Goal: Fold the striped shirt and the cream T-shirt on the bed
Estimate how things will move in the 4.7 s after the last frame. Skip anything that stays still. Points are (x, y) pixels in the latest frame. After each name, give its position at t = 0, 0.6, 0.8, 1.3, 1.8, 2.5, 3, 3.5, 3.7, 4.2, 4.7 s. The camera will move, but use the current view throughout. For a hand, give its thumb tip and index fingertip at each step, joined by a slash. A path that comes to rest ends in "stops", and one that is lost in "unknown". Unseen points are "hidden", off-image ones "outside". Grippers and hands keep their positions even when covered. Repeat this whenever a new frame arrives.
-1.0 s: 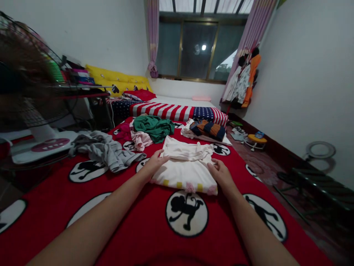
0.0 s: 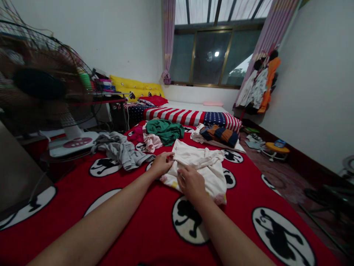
cream T-shirt: (198, 168) (198, 169) (197, 166) (198, 168) (195, 170) (195, 169) (195, 175) (190, 178) stops
left hand: (173, 162)/(176, 155) (175, 148)/(175, 144) (180, 145)/(179, 140) (177, 155)/(172, 151) (167, 178)/(167, 178) (203, 207)/(214, 211) (205, 149)/(203, 154) (207, 164)/(205, 161) (206, 158)/(206, 157) (201, 145)/(199, 147) (184, 151)/(179, 150)
right hand: (180, 176)/(178, 174) (180, 176)/(178, 174) (180, 176)/(178, 174) (178, 177)/(179, 177) (221, 160)/(221, 161) (219, 163)/(219, 163) (216, 164)/(214, 163) (212, 165)/(211, 165) (212, 165)/(211, 164) (214, 167)/(216, 158) (214, 166)/(216, 159)

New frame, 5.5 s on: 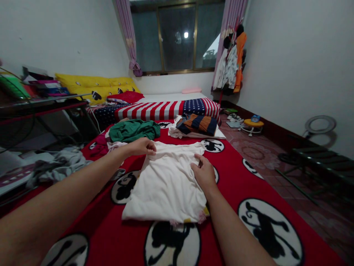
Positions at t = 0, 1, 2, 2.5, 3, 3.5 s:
cream T-shirt: (169, 182) (172, 179) (171, 181) (170, 176) (168, 173) (168, 174)
left hand: (156, 154)/(155, 154) (155, 154)/(150, 148) (158, 162)/(157, 150) (157, 153)/(156, 143) (181, 229)/(190, 205) (180, 216)/(187, 207)
right hand: (193, 164)/(195, 155) (201, 157)/(206, 151) (198, 165)/(197, 153) (195, 155)/(197, 142) (200, 158)/(203, 160) (204, 158)/(207, 157)

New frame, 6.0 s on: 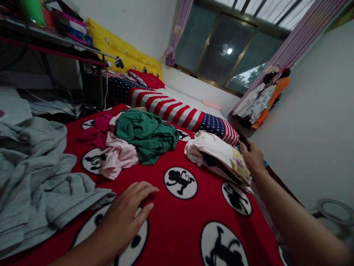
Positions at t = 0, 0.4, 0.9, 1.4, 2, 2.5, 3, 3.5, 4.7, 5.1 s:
cream T-shirt: hidden (222, 152) (231, 163) stops
gray shirt: (36, 185) (36, 185) (36, 185) (33, 184) (206, 150) (180, 256) (171, 243) outside (139, 220) outside
left hand: (151, 203)/(160, 195) (151, 202)/(160, 200) (149, 204)/(157, 202) (63, 178)/(56, 140) (130, 103)/(139, 96) (149, 213)/(150, 192) (103, 187)/(114, 176) (113, 202)/(118, 186) (125, 217)/(144, 196) outside/(163, 247)

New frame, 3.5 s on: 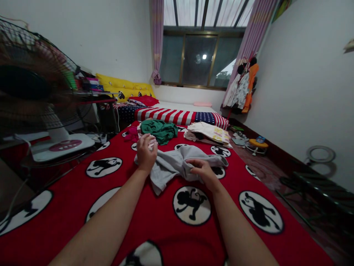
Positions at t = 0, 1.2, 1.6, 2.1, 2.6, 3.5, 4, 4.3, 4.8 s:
gray shirt: (177, 163) (167, 158) (172, 163) (180, 165) (178, 163) (180, 169) (184, 158) (176, 161) (177, 165)
left hand: (156, 144)/(156, 139) (161, 157)/(166, 150) (173, 162)/(178, 157) (177, 156)/(175, 147) (166, 142)/(167, 145) (181, 165)/(179, 150) (147, 137)/(148, 134) (162, 149)/(162, 144) (166, 155)/(164, 150)
right hand: (192, 172)/(186, 163) (203, 158)/(207, 151) (190, 159)/(189, 160) (202, 166)/(199, 161) (202, 160)/(198, 154) (197, 160)/(205, 153) (219, 151)/(226, 147) (197, 160)/(201, 155) (204, 157)/(201, 155)

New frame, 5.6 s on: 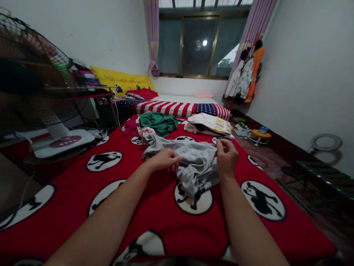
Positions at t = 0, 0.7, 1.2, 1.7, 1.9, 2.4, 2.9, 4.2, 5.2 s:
gray shirt: (191, 162) (188, 160) (180, 161) (178, 167) (180, 167) (188, 171) (188, 169) (185, 165) (188, 170)
left hand: (182, 159)/(176, 167) (169, 138)/(165, 127) (149, 132)/(149, 129) (173, 143)/(173, 142) (188, 167)/(186, 150) (182, 146)/(186, 144) (153, 132)/(158, 134) (158, 141)/(153, 135) (169, 155)/(167, 148)
right hand: (219, 141)/(217, 143) (198, 148)/(199, 154) (204, 156)/(205, 149) (196, 150)/(189, 151) (205, 143)/(203, 145) (197, 153)/(197, 148) (222, 140)/(223, 135) (204, 152)/(209, 151) unknown

